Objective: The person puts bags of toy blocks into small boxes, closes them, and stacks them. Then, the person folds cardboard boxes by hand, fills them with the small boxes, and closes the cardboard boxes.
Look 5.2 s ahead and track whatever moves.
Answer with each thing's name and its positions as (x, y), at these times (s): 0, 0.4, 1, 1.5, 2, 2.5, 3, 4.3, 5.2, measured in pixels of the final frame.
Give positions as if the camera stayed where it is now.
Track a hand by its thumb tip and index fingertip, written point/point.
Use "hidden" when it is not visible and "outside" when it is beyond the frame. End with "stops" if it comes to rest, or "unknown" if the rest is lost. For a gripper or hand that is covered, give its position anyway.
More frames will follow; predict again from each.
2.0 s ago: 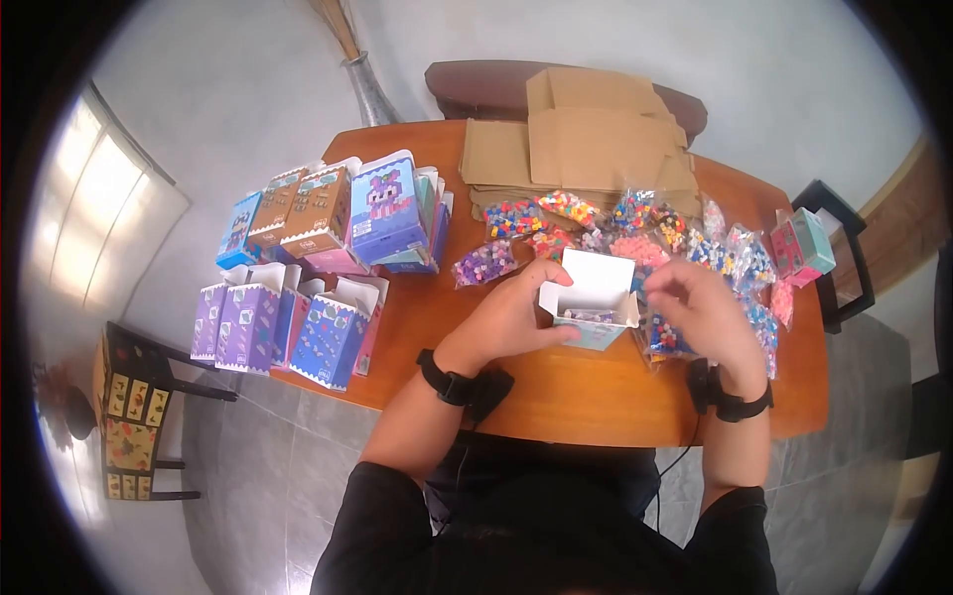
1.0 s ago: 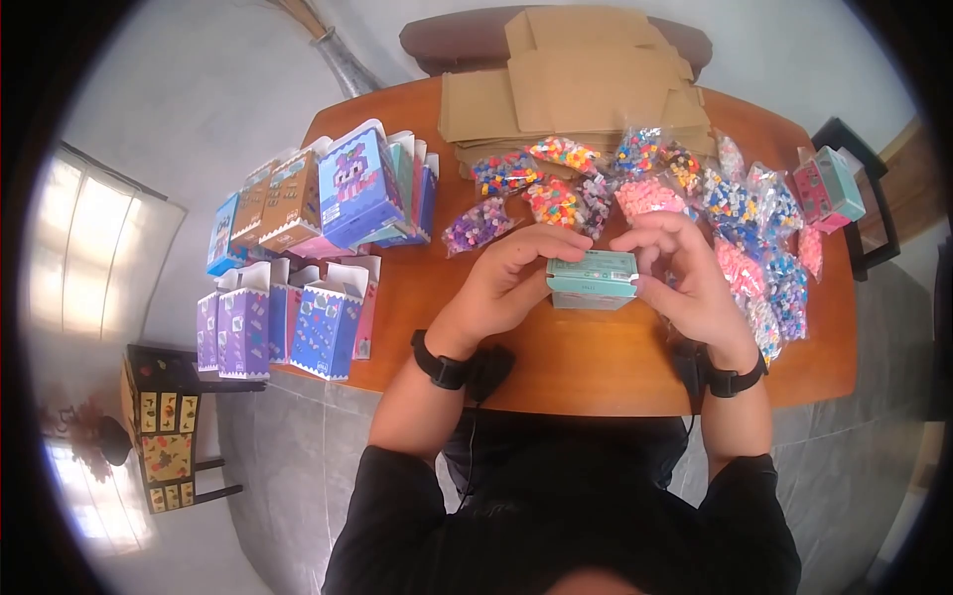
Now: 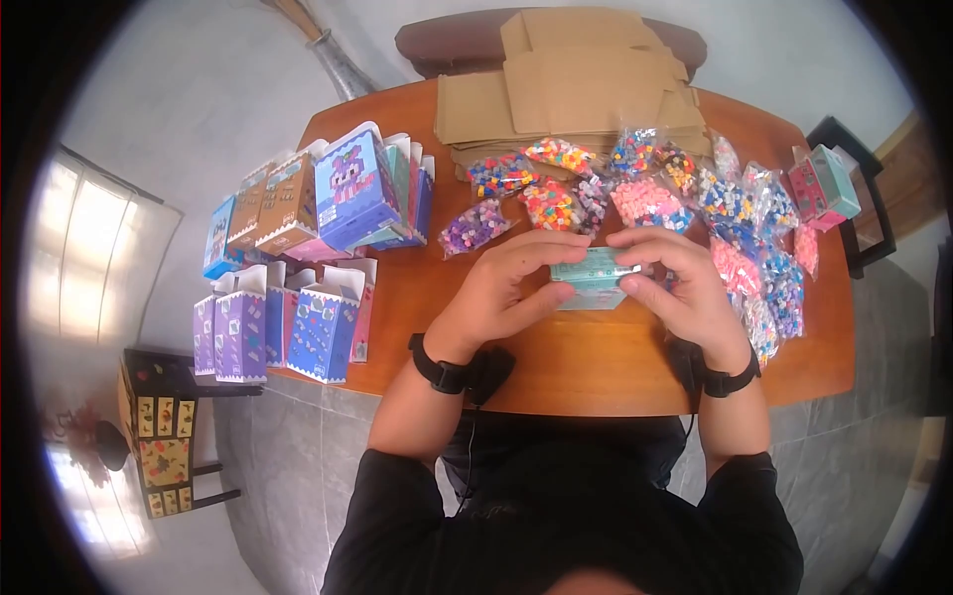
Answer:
teal small toy box: (591, 278) (594, 277) (594, 273) (571, 255) (604, 233) (618, 218) (836, 234) (836, 265) (838, 273)
left hand: (567, 291)/(586, 257) (571, 307)/(581, 286) (576, 304)/(582, 233) (545, 248)/(524, 189) (554, 272)/(522, 175) (563, 293)/(533, 170) (566, 274)/(557, 196) (572, 279)/(575, 228) (546, 246)/(533, 247)
right hand: (625, 284)/(620, 263) (629, 284)/(626, 270) (616, 300)/(620, 213) (613, 290)/(612, 230) (658, 233)/(646, 211) (675, 224)/(658, 204) (867, 264)/(846, 239) (829, 282)/(860, 273) (660, 282)/(656, 240)

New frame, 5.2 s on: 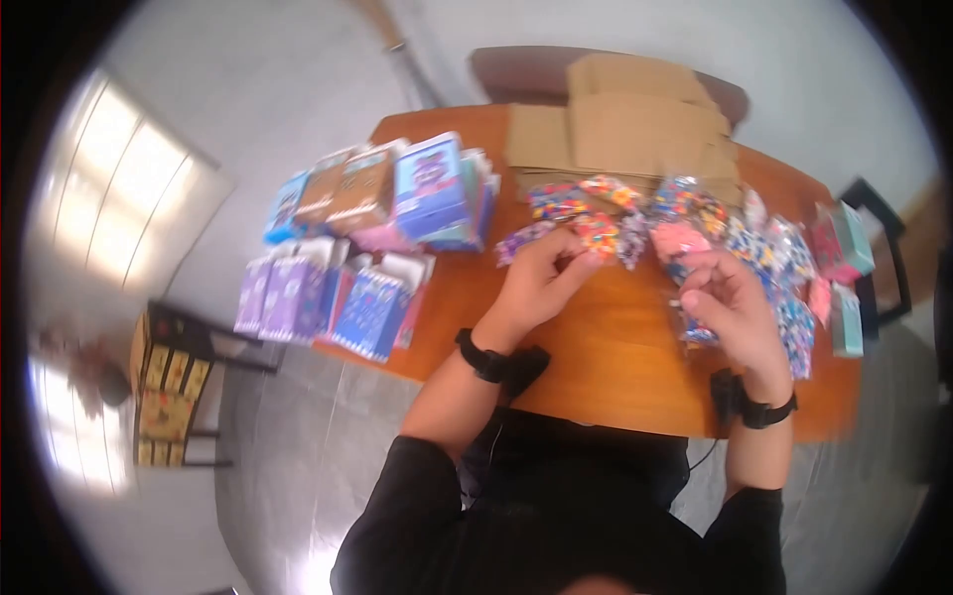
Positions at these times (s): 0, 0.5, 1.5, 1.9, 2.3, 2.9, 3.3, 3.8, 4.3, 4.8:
blue patterned small toy box: (372, 311) (388, 296) (640, 271) (631, 291) (621, 288) (624, 286) (624, 285) (629, 298) (626, 306) (623, 304)
clear bag of blue and mixed blocks: (697, 326) (697, 326) (697, 326) (697, 326) (697, 326) (704, 315) (738, 245) (635, 234) (641, 260) (637, 272)
left hand: (595, 264)/(583, 264) (396, 303)/(369, 285) (640, 286)/(616, 224) (621, 301)/(590, 269) (602, 276)/(583, 258) (594, 272)/(611, 240) (596, 278)/(612, 240) (602, 285)/(606, 244) (607, 287)/(611, 250) (608, 284)/(615, 239)
right hand: (686, 300)/(686, 267) (653, 286)/(655, 277) (658, 298)/(664, 243) (641, 298)/(646, 255) (661, 276)/(660, 245) (704, 346)/(701, 290) (749, 265)/(752, 234) (664, 262)/(679, 217) (667, 273)/(676, 236) (652, 297)/(642, 260)

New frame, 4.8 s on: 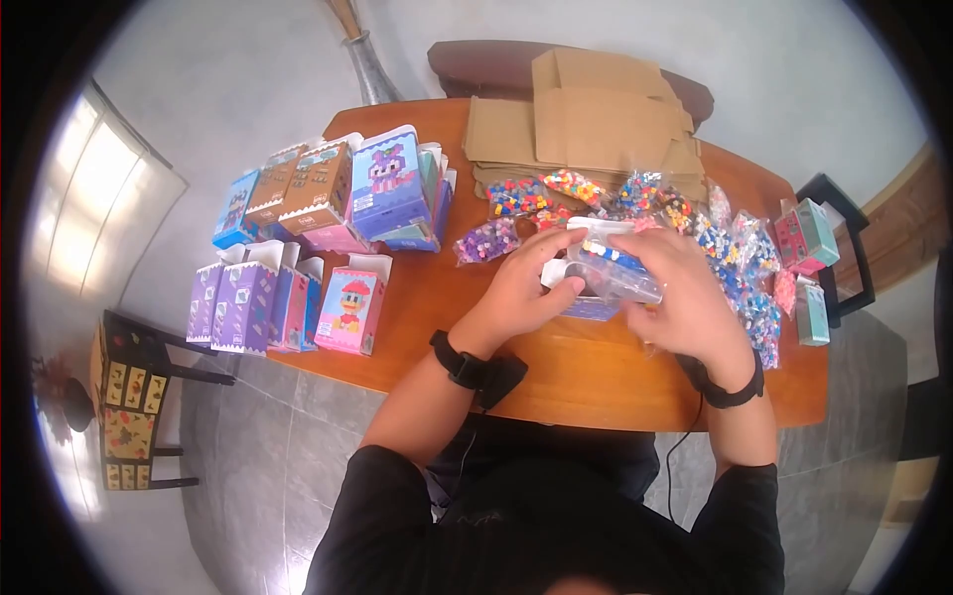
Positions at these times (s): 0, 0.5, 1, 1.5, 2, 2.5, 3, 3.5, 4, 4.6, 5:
blue patterned small toy box: (591, 302) (588, 299) (588, 296) (595, 284) (599, 280) (601, 285) (606, 282) (613, 286) (605, 282) (745, 171) (746, 167)
clear bag of blue and mixed blocks: (612, 271) (593, 281) (580, 279) (597, 277) (605, 278) hidden hidden hidden hidden hidden hidden
left hand: (576, 282)/(583, 236) (584, 293)/(588, 237) (588, 296)/(590, 239) (577, 271)/(591, 224) (582, 281)/(591, 232) (593, 303)/(601, 274) (594, 300)/(611, 268) (587, 294)/(609, 270) (585, 297)/(597, 274) (569, 265)/(561, 222) (574, 273)/(575, 252)
right hand: (624, 296)/(615, 257) (615, 292)/(600, 259) (609, 296)/(600, 276) (604, 275)/(630, 221) (630, 282)/(626, 246) (629, 296)/(622, 279) (629, 286)/(625, 277) (633, 282)/(628, 273) (621, 306)/(624, 256) (760, 197)/(745, 184) (757, 171)/(751, 173)

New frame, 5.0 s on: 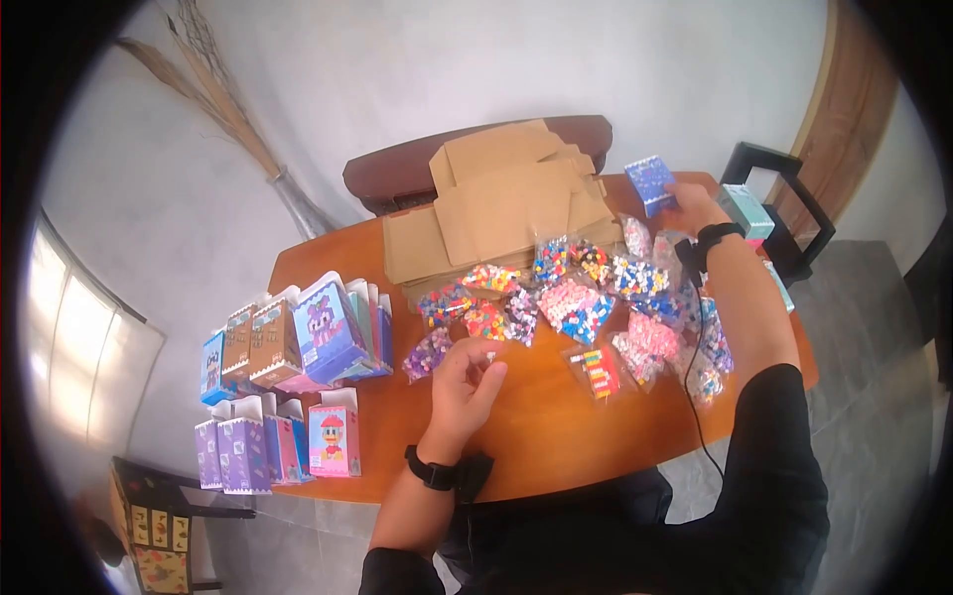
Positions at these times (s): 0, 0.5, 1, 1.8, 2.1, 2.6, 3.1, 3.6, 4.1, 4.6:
blue patterned small toy box: (651, 186) (637, 199) stops
pink duck toy box: (334, 439) (334, 439) (334, 439) (477, 413) (542, 363) (542, 381) stops
clear bag of red and yellow blocks: (599, 372) (599, 372) (599, 372) hidden hidden hidden (593, 373) (618, 331) (523, 380) (536, 376)
left hand: (500, 366)/(495, 347) (506, 365)/(501, 349) (448, 375)/(425, 358) (488, 447)/(445, 395) (530, 367)/(503, 316) (520, 405)/(531, 379) (519, 408)/(508, 375) (520, 406)/(501, 369) (522, 404)/(502, 367) (523, 395)/(513, 329)
right hand: (664, 183)/(660, 187) (645, 203)/(648, 187) (535, 369)/(534, 336) (535, 380)/(527, 357) (553, 374)/(552, 293) (570, 359)/(546, 317) (598, 381)/(590, 346) (612, 340)/(636, 320) (542, 384)/(537, 367) (564, 367)/(551, 338)

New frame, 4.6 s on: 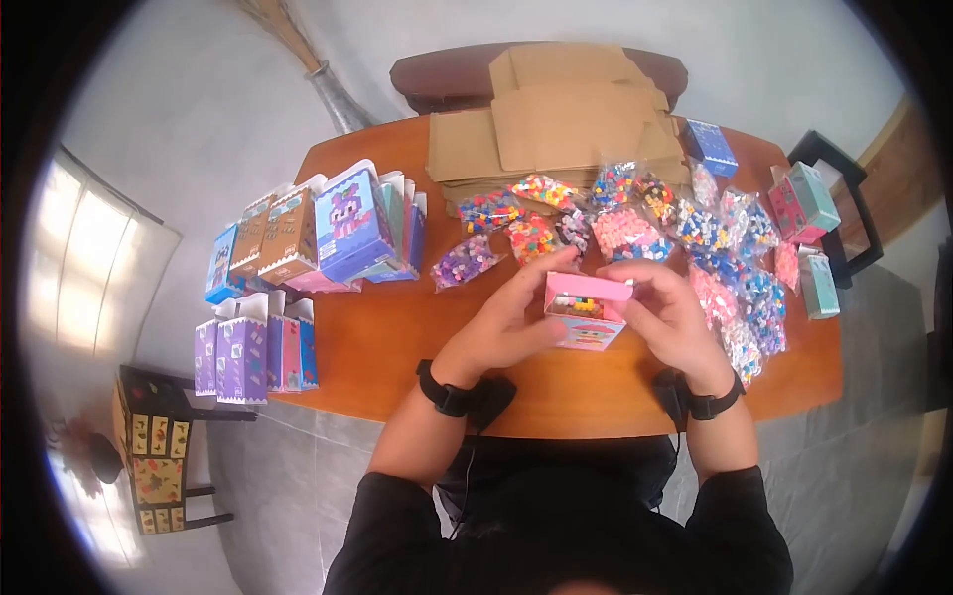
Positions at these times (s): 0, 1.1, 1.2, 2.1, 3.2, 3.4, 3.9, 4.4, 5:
pink duck toy box: (585, 312) (582, 308) (582, 308) (598, 270) (707, 143) stops
blue-purple rabbit toy box: (354, 223) (354, 223) (354, 223) (354, 223) (354, 223) (354, 223) (465, 203) (608, 236) (600, 245)
left hand: (569, 326)/(570, 248) (568, 318)/(574, 285) (565, 313)/(575, 286) (565, 306)/(551, 262) (552, 286)/(544, 275) (507, 259)/(490, 231) (472, 273)/(440, 208) (561, 291)/(522, 223) (545, 282)/(532, 239)
right hand: (619, 303)/(610, 267) (619, 306)/(617, 298) (619, 307)/(620, 301) (622, 303)/(622, 246) (707, 102)/(716, 100) (668, 200)/(651, 194) (624, 255)/(605, 236) (623, 264)/(644, 207) (613, 282)/(636, 218)

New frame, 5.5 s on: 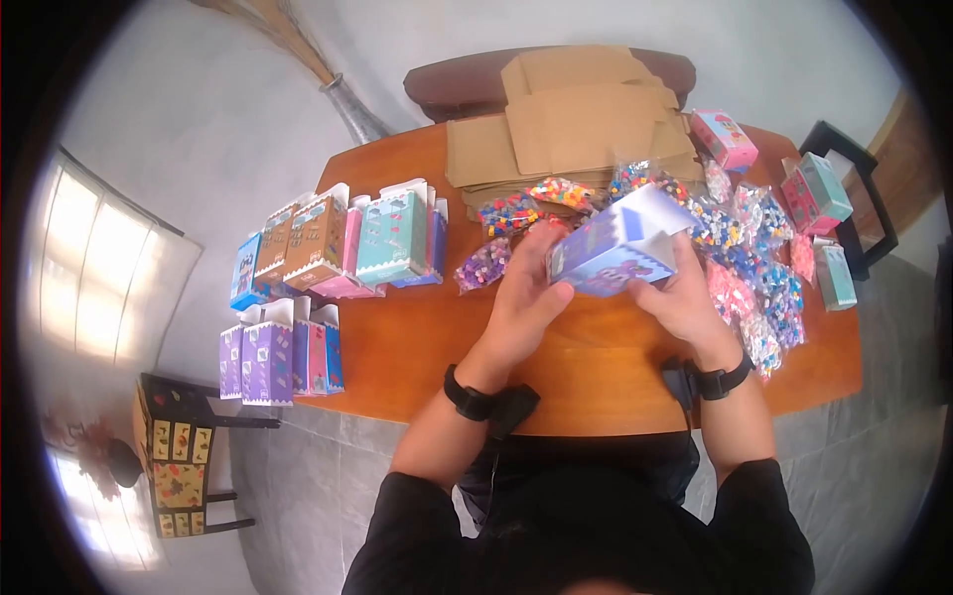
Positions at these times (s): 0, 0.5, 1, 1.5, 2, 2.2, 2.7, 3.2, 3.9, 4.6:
blue-purple rabbit toy box: (616, 247) (592, 288) (594, 291) (597, 285) (599, 296) (599, 296) (599, 292) (602, 295) (597, 298) (597, 289)
clear bag of pink and white blocks: (644, 228) (644, 228) (638, 228) (632, 204) (608, 255) (605, 250) (600, 284) hidden hidden hidden
left hand: (572, 289)/(543, 222) (584, 319)/(595, 291) (583, 311)/(552, 276) (575, 313)/(564, 260) (581, 317)/(571, 263) (580, 317)/(573, 265) (584, 318)/(573, 264) (574, 297)/(577, 260) (583, 303)/(585, 276) (584, 308)/(586, 278)
right hand: (631, 280)/(643, 217) (602, 316)/(603, 258) (659, 233)/(657, 206) (646, 217)/(645, 203) (629, 258)/(616, 222) (626, 255)/(612, 220) (642, 281)/(619, 241) (620, 306)/(620, 276) (624, 291)/(625, 284) (618, 315)/(618, 252)

